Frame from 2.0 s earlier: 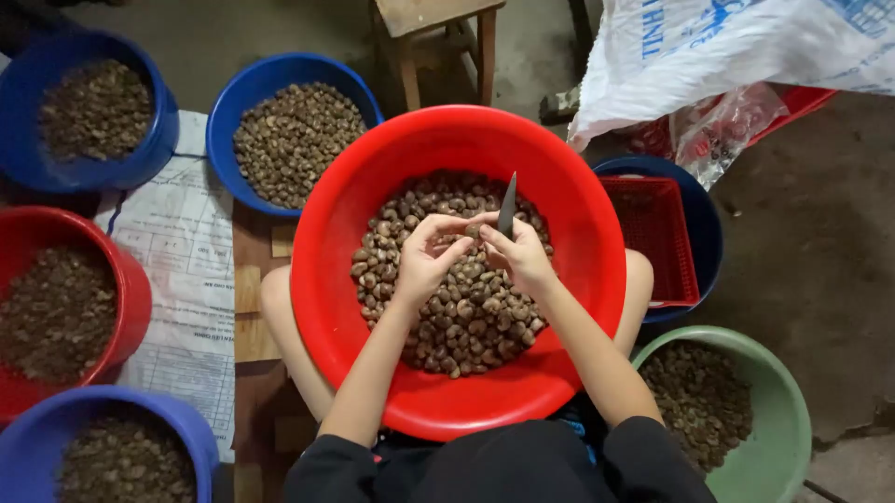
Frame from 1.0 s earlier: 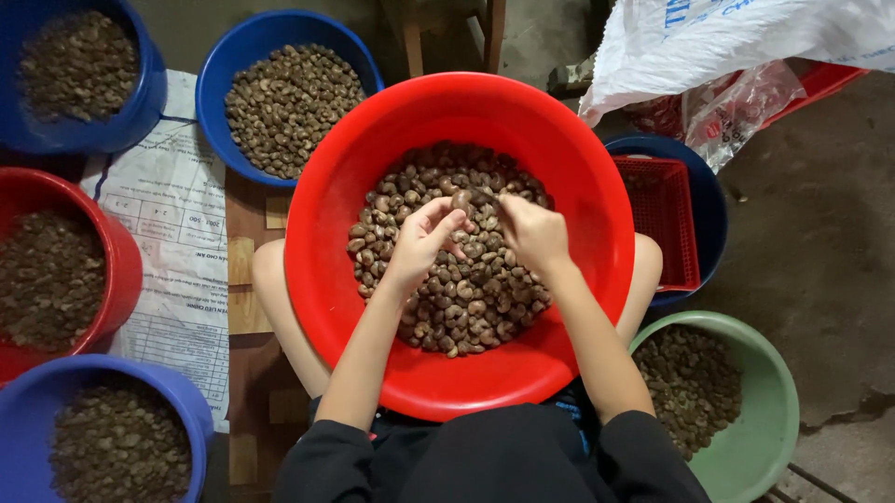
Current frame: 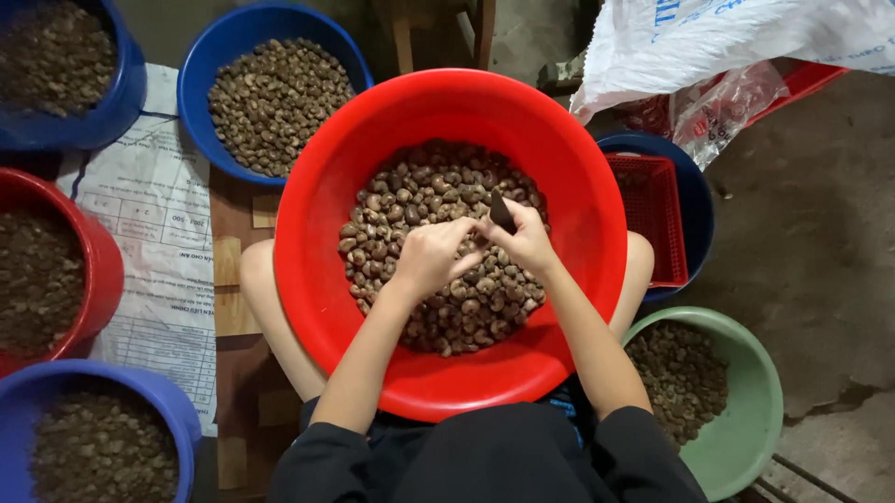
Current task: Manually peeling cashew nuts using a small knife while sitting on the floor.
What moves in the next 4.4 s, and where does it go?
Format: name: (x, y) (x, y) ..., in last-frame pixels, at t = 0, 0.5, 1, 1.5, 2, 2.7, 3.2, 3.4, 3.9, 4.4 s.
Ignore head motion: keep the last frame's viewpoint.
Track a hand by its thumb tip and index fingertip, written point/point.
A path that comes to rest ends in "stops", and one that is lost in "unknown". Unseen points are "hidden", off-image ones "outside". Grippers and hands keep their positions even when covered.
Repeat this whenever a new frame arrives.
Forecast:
small dark knife: (501, 214) (488, 195) (478, 205) (495, 195) (485, 205) (492, 198) (496, 209) (487, 215) (490, 198) (493, 190)
brown cashew nut: (477, 228) (451, 197) (449, 198) (473, 223) (453, 200) (463, 225) (471, 202) (465, 204) (452, 194) (474, 214)
left hand: (480, 251)/(477, 227) (454, 209)/(448, 188) (450, 209)/(449, 189) (475, 228)/(477, 210) (458, 214)/(455, 203) (465, 232)/(461, 212) (466, 216)/(471, 204) (467, 214)/(468, 204) (447, 207)/(453, 198) (467, 227)/(469, 213)
right hand: (479, 225)/(486, 232) (491, 205)/(485, 206) (483, 219)/(492, 225) (477, 215)/(479, 207) (489, 212)/(488, 204) (475, 222)/(475, 213) (471, 219)/(476, 211) (476, 219)/(473, 217) (492, 208)/(494, 219) (496, 201)/(494, 215)

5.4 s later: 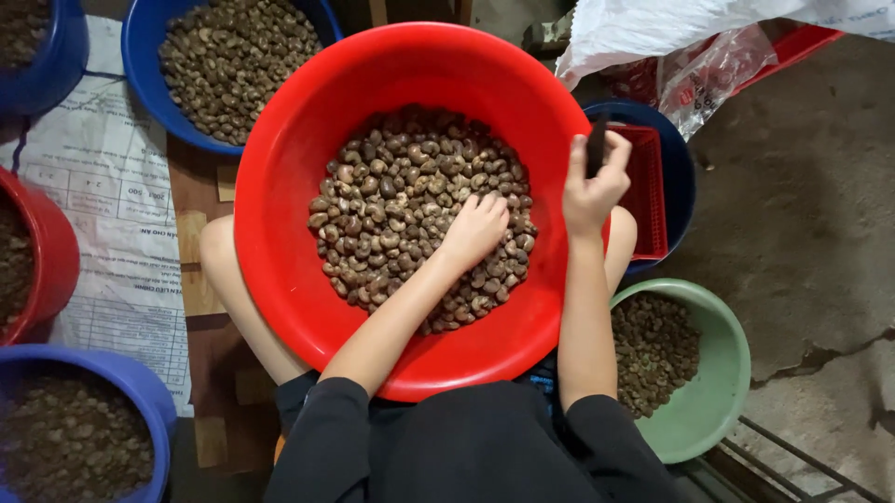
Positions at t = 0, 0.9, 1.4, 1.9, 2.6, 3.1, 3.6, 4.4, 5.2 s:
small dark knife: (596, 145) (484, 169) (464, 172) (473, 175) (491, 182) (463, 191) (465, 190) (476, 171) (467, 186)
brown cashew nut: hidden (454, 191) (424, 168) (451, 192) (462, 206) (441, 180) (436, 180) (448, 190) (429, 177)
left hand: (501, 216)/(501, 211) (450, 202)/(451, 186) (423, 184)/(417, 162) (449, 205)/(451, 184) (459, 209)/(478, 210) (440, 195)/(441, 180) (435, 196)/(433, 176) (442, 198)/(445, 185) (429, 188)/(435, 197)
right hand: (582, 133)/(594, 135) (465, 191)/(465, 186) (469, 190)/(471, 183) (475, 185)/(468, 191) (476, 200)/(466, 192) (472, 200)/(472, 192) (471, 198)/(471, 194) (456, 193)/(455, 185) (468, 192)/(471, 190)

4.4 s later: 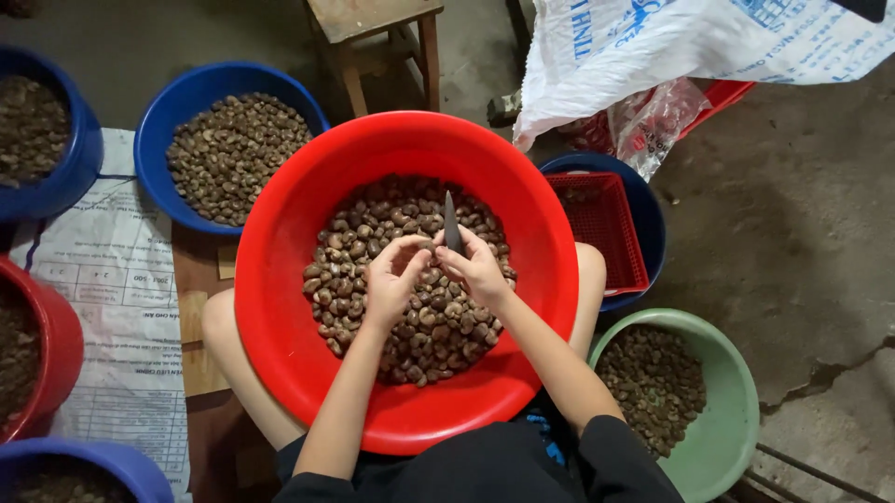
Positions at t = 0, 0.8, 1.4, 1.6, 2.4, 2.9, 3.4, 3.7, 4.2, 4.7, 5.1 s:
small dark knife: (452, 226) (447, 241) (440, 236) (456, 231) (451, 235) (604, 202) (519, 206) (456, 205) (448, 222) (456, 208) (455, 228)
brown cashew nut: (429, 246) (411, 236) (418, 240) (438, 261) (426, 250) hidden hidden hidden hidden hidden hidden
brown cashew nut: hidden hidden hidden hidden hidden hidden hidden hidden (408, 210) (418, 222) (417, 230)
left hand: (425, 254)/(427, 242) (412, 246)/(418, 253) (422, 253)/(418, 252) (446, 268)/(439, 262) (429, 258)/(436, 268) (419, 255)/(410, 239) (408, 226)/(406, 214) (410, 226)/(404, 217) (407, 222)/(415, 214) (417, 234)/(422, 226) (422, 246)/(418, 231)
right hand: (437, 247)/(435, 241) (448, 245)/(451, 243) (448, 243)/(448, 257) (440, 249)/(438, 245) (459, 244)/(461, 253) (567, 190)/(594, 184) (508, 204)/(522, 199) (459, 216)/(461, 216) (451, 232)/(449, 224) (466, 225)/(464, 219) (459, 239)/(458, 225)

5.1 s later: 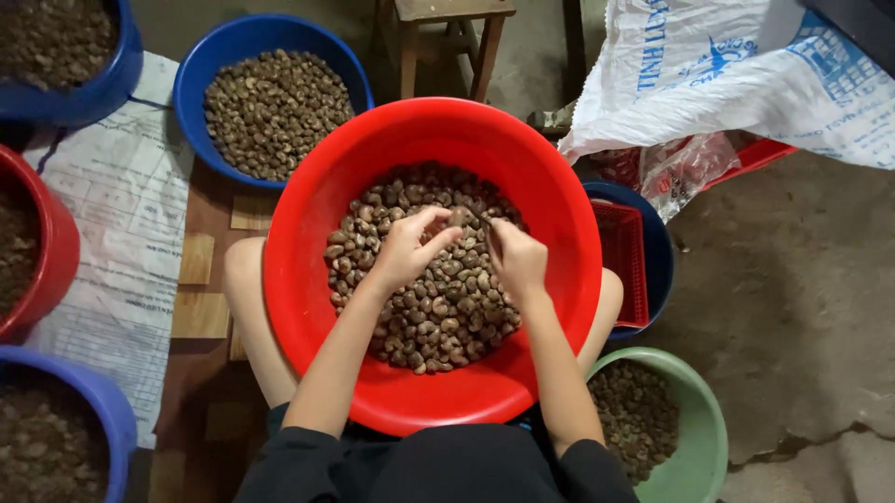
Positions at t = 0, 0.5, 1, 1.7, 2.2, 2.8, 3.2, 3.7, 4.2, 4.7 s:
small dark knife: (488, 224) (491, 227) (490, 232) (501, 221) (476, 231) (487, 223) (491, 228) (514, 230) stops
brown cashew nut: (457, 217) (457, 215) (465, 216) (477, 229) (456, 216) (455, 219) (454, 218) (455, 221) stops
left hand: (460, 233)/(457, 218) (456, 226)/(461, 225) (459, 231)/(457, 214) (476, 241)/(478, 226) (453, 224)/(450, 219) (458, 231)/(452, 221) (458, 230)/(452, 220) (457, 232)/(451, 222) stops
right hand: (489, 236)/(492, 222) (493, 236)/(491, 225) (490, 237)/(491, 237) (486, 235)/(485, 227) (481, 238)/(483, 232) (481, 234)/(480, 246) (476, 240)/(483, 237) (482, 244)/(494, 245) stops

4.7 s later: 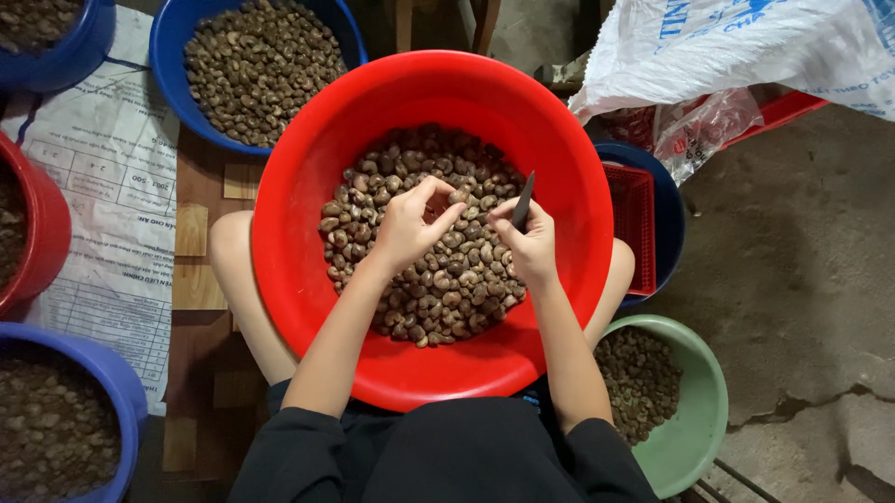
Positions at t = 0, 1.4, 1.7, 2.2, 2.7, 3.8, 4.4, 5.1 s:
small dark knife: (523, 204) (508, 180) (478, 188) (480, 198) (502, 194) (504, 192) (597, 191) (488, 184)
brown cashew nut: (457, 197) (482, 206) (471, 200) (459, 196) (475, 223) (476, 208) hidden hidden
left hand: (459, 209)/(453, 198) (485, 223)/(487, 208) (470, 211)/(475, 203) (458, 204)/(458, 208) (476, 241)/(468, 225) (481, 223)/(481, 208) (459, 201)/(469, 183) (466, 195)/(457, 177)
right hand: (488, 218)/(496, 214) (494, 198)/(493, 198) (487, 205)/(492, 195) (486, 211)/(486, 199) (480, 210)/(485, 204) (472, 211)/(479, 197) (581, 180)/(603, 182) (491, 197)/(494, 193)

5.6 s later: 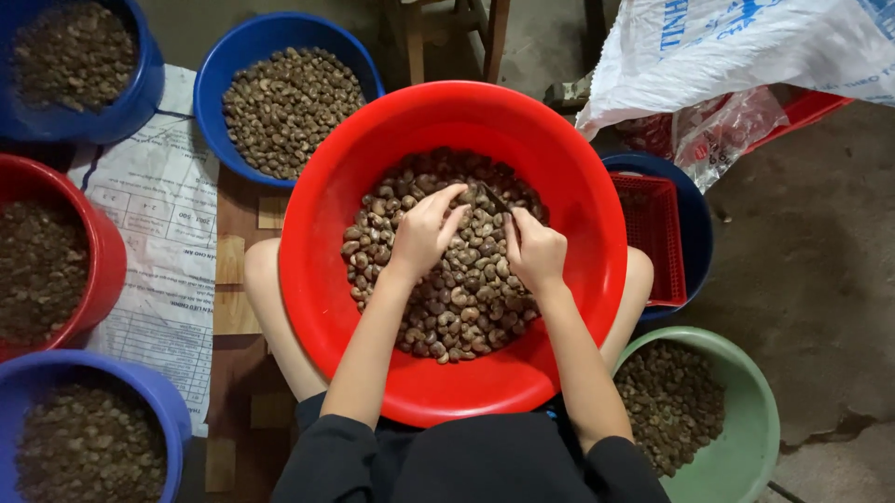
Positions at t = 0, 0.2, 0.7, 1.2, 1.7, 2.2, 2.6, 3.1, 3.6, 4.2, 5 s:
small dark knife: (498, 201) (497, 199) (497, 200) (515, 194) (529, 202) (512, 218) (515, 203) (534, 197) (514, 209) (557, 206) (554, 201)
brown cashew nut: (467, 196) (468, 198) (467, 198) (493, 224) (496, 216) (477, 205) (481, 215) (510, 225) (474, 198) hidden hidden
left hand: (465, 208)/(464, 186) (466, 209)/(464, 189) (467, 208)/(463, 190) (486, 232)/(495, 215) (487, 215)/(498, 227) (480, 216)/(483, 222) (480, 227)/(472, 215) (513, 238)/(517, 208) (475, 212)/(470, 194) (506, 240)/(498, 224) (508, 245)/(509, 232)
right hand: (506, 219)/(510, 210) (507, 217)/(510, 210) (503, 215)/(506, 214) (504, 211)/(498, 212) (513, 217)/(510, 209) (510, 219)/(513, 213) (516, 213)/(513, 226) (525, 221)/(516, 217) (504, 215)/(518, 221) (521, 219)/(530, 206) (539, 198)/(554, 194)

